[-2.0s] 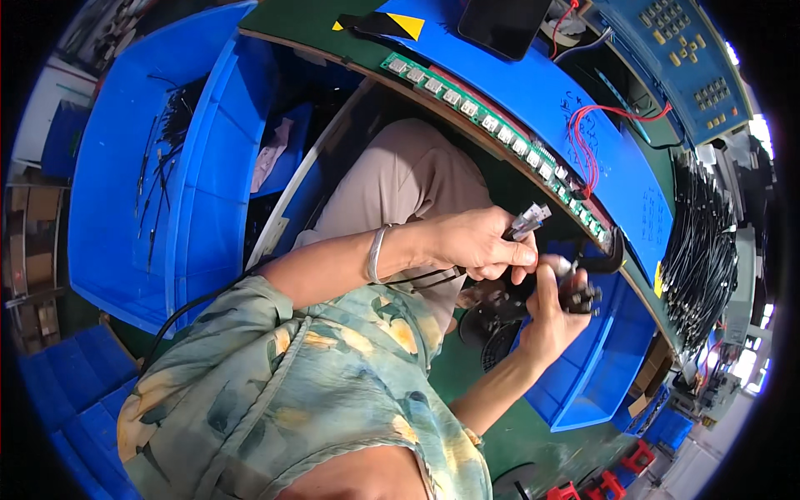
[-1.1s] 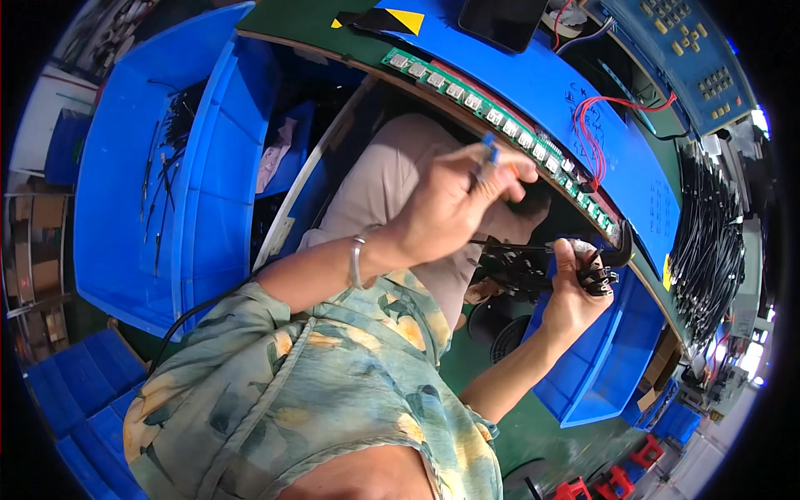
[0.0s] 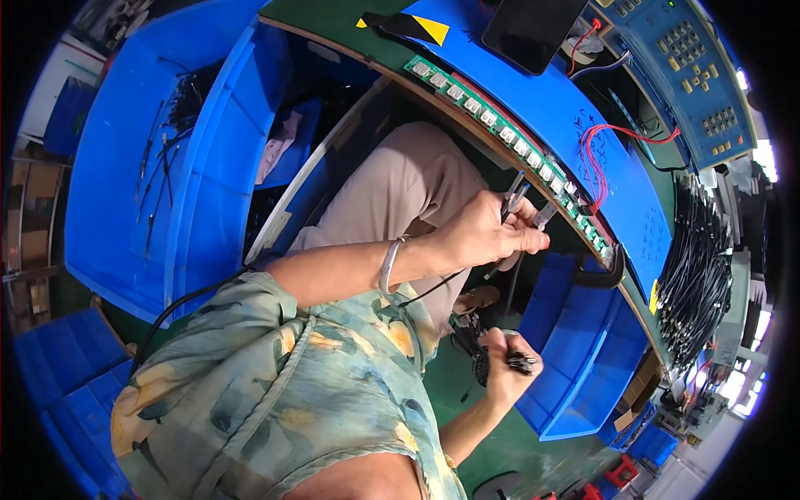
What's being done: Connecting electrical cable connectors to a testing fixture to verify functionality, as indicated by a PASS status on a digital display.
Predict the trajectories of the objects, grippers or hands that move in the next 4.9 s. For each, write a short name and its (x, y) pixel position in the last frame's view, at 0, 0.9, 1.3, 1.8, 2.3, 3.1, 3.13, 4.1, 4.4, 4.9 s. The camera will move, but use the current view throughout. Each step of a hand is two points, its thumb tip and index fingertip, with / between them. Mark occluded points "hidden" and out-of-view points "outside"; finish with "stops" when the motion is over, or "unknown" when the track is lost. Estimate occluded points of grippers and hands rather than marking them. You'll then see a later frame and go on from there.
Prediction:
bundle of black cables: (490, 352) (557, 332) (556, 311) (527, 272) (528, 272) (530, 263) (530, 264) (540, 310) (546, 300) (670, 390)
black USB cable: (514, 281) (540, 300) (518, 311) (487, 305) (491, 306) (501, 305) (501, 305) hidden hidden hidden
black USB cable: (460, 271) (469, 259) (471, 253) (469, 257) (473, 258) (485, 251) (485, 251) (471, 295) (470, 311) (466, 273)
left hand: (542, 234)/(538, 236) (543, 216)/(536, 235) (545, 207)/(539, 226) (548, 208)/(543, 225) (552, 206)/(548, 222) (550, 205)/(549, 220) (551, 203)/(550, 218) (514, 332)/(505, 305) (506, 323)/(500, 312) (506, 293)/(502, 294)
right hand: (494, 331)/(494, 347) (621, 364)/(612, 359) (615, 312)/(603, 318) (559, 242)/(552, 253) (564, 244)/(557, 249) (572, 235)/(564, 240) (573, 236)/(564, 240) (591, 286)/(575, 292) (573, 280)/(569, 287) unknown

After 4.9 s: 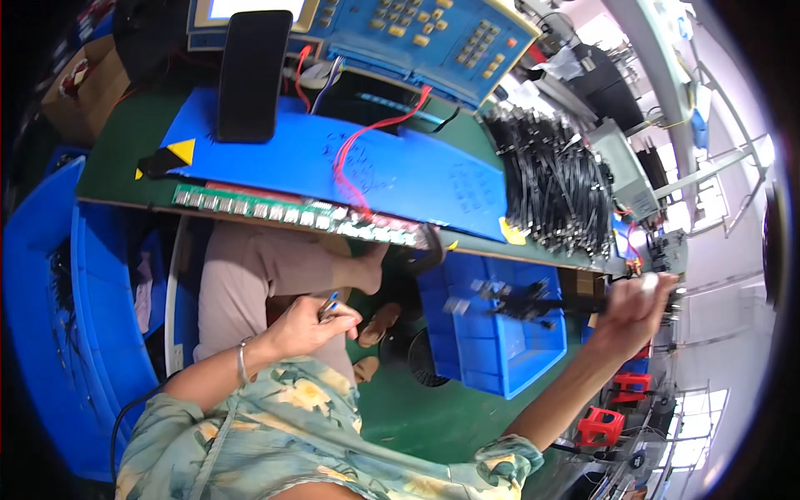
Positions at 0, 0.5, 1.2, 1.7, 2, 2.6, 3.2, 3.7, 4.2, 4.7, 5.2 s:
bundle of black cables: (569, 304) (595, 197) (591, 184) hidden hidden hidden hidden hidden hidden hidden hidden
black USB cable: (312, 325) (294, 307) (297, 296) (316, 306) (339, 335) (316, 353) (315, 304) (336, 317) (379, 308) (353, 340) (348, 339)
black USB cable: hidden hidden hidden hidden (333, 349) (307, 366) (301, 321) (293, 287) (303, 291) stops
left hand: (353, 322)/(356, 322) (330, 298)/(333, 302) (330, 282)/(333, 290) (351, 286)/(352, 302) (391, 301)/(387, 318) (350, 303)/(355, 317) (343, 295)/(342, 304) (327, 248)/(331, 271) (337, 244)/(338, 265) (335, 237)/(338, 249) (334, 237)/(339, 246)
right hand: (667, 283)/(652, 289) (633, 197)/(624, 196) (624, 194)/(614, 193) (565, 231)/(553, 251) (404, 292)/(398, 273) (354, 288)/(358, 294) (352, 277)/(346, 276) (354, 344)/(355, 343) (475, 325)/(474, 317) (383, 252)/(367, 260) (374, 244)/(363, 254)

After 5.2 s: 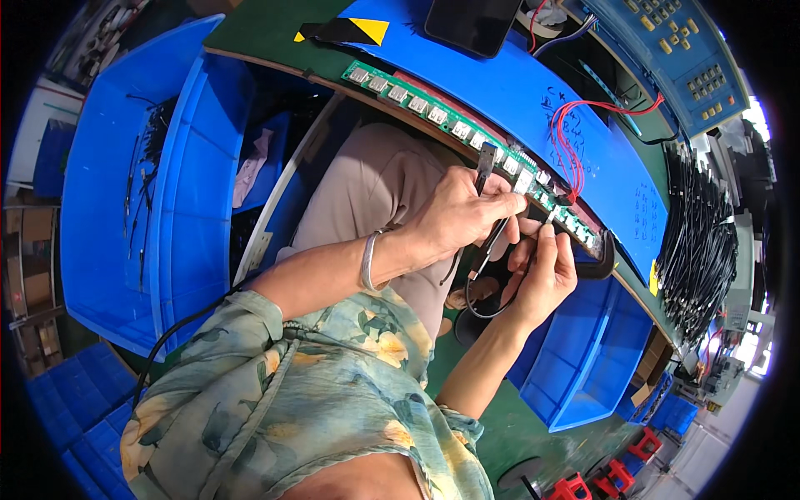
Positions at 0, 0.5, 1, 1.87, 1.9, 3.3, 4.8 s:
black USB cable: (479, 315) (487, 290) (481, 304) (463, 310) (461, 320) (508, 285) (514, 277)
black USB cable: (460, 247) (459, 244) (459, 242) (443, 240) (440, 239) (477, 317) (476, 305)
left hand: (520, 200)/(519, 212) (519, 201)/(512, 219) (519, 201)/(517, 217) (506, 214)/(503, 232) (497, 207)/(499, 223) (514, 203)/(518, 219) (519, 193)/(525, 209)
right hand: (552, 227)/(536, 232) (540, 225)/(525, 232) (551, 228)/(535, 241) (519, 271)/(513, 278) (517, 280)/(513, 287) (562, 260)/(548, 269) (552, 223)/(545, 239)

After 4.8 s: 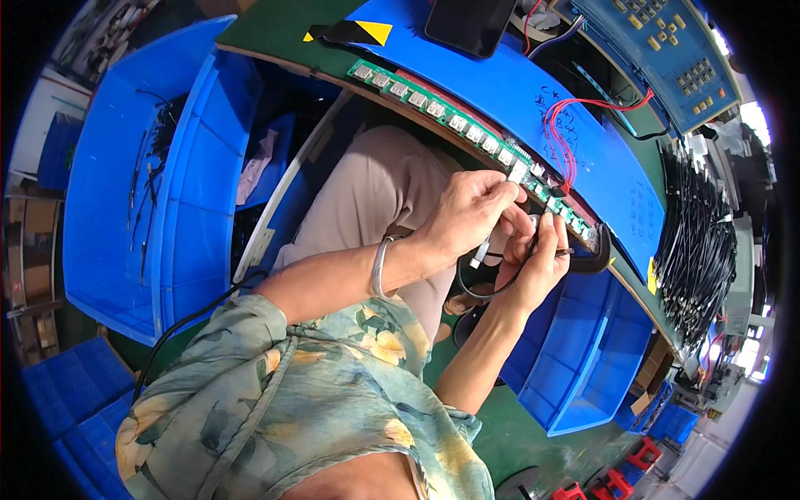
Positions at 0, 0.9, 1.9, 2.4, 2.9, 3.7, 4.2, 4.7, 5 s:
black USB cable: (512, 269) hidden hidden hidden hidden (452, 338) (440, 335) (454, 337) (463, 357)
bunch of black USB cables: hidden hidden hidden hidden (190, 120) (204, 158) (145, 159) (159, 28) outside
left hand: (517, 185)/(523, 202) (507, 340)/(492, 333) (218, 98)/(227, 83) (245, 95)/(247, 87) (221, 121)/(213, 107) (223, 164)/(217, 159) (165, 146)/(159, 150) (145, 61)/(153, 48) outside
right hand: (550, 216)/(543, 231) (588, 298)/(571, 295) (570, 324)/(543, 331) (561, 327)/(534, 339) (563, 315)/(537, 338) (554, 306)/(527, 342) (541, 302)/(518, 317) (530, 301)/(513, 295) (542, 326)/(525, 332)

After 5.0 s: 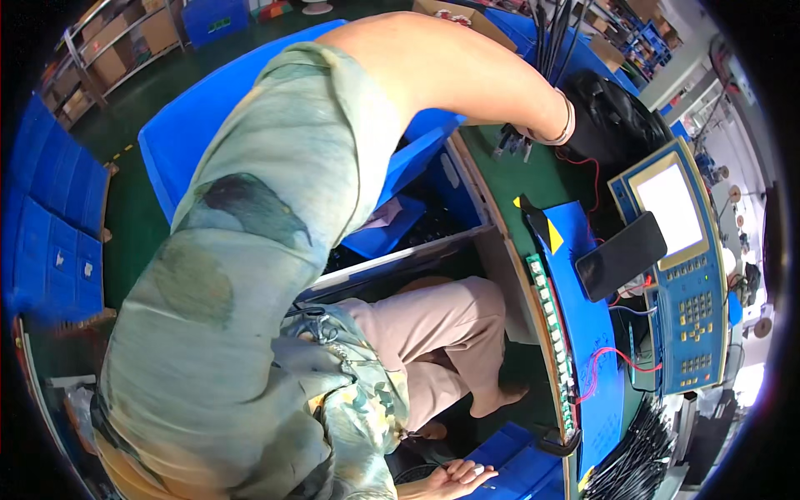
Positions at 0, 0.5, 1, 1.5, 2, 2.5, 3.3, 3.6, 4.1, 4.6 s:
black USB cable: (431, 466) (439, 452) (439, 453) (439, 453) (433, 452) (490, 417) hidden hidden (535, 441) (512, 436)
bunch of black USB cables: (540, 87) (564, 112) (566, 102) (562, 100) (530, 89) (571, 190) (443, 395) (468, 394) (484, 404) (484, 398)
left hand: (509, 121)/(518, 119) (571, 218)/(581, 215) (610, 194)/(624, 196) (657, 188)/(676, 195) (521, 107)/(525, 105) (537, 203)/(540, 189) (423, 422)/(458, 397) (487, 438)/(514, 415) (514, 429)/(500, 427) (513, 414)/(510, 412)
right hand: (500, 473)/(489, 470) (502, 467)/(495, 465) (500, 469)/(493, 468) (501, 469)/(495, 467) (497, 468)/(491, 463) (504, 394)/(488, 411) (512, 412)/(534, 397) (516, 386)/(527, 385) (556, 413)/(556, 405) (526, 409)/(531, 409)

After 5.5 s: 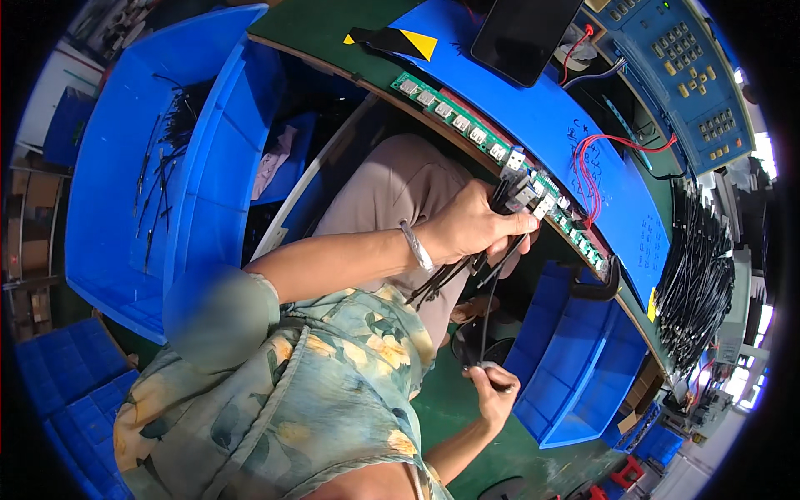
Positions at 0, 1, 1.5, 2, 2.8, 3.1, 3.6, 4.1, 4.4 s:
black USB cable: (494, 386) (550, 302) (545, 295) (545, 292) (519, 318) (517, 334) (555, 322) (557, 317) (524, 325)
bunch of black USB cables: (475, 237) (486, 236) (486, 236) (488, 237) (488, 231) (488, 231) (483, 236) (482, 231) (465, 222)
black USB cable: (488, 306) (485, 324) (487, 321) (487, 327) (493, 324) (496, 322) (494, 322) (488, 319) (486, 319)
left hand: (537, 226)/(530, 236) (541, 215)/(540, 223) (543, 216)/(540, 223) (542, 215)/(540, 223) (543, 214)/(539, 223) (546, 215)/(541, 225) (543, 215)/(539, 224) (541, 210)/(540, 218) (520, 191)/(520, 204)
right hand: (475, 369)/(476, 377) (567, 261)/(552, 263) (565, 253)/(550, 259) (568, 254)/(550, 262) (541, 292)/(523, 302) (537, 315)/(521, 314) (586, 310)/(566, 288) (559, 299)/(542, 297) (544, 308)/(525, 299)

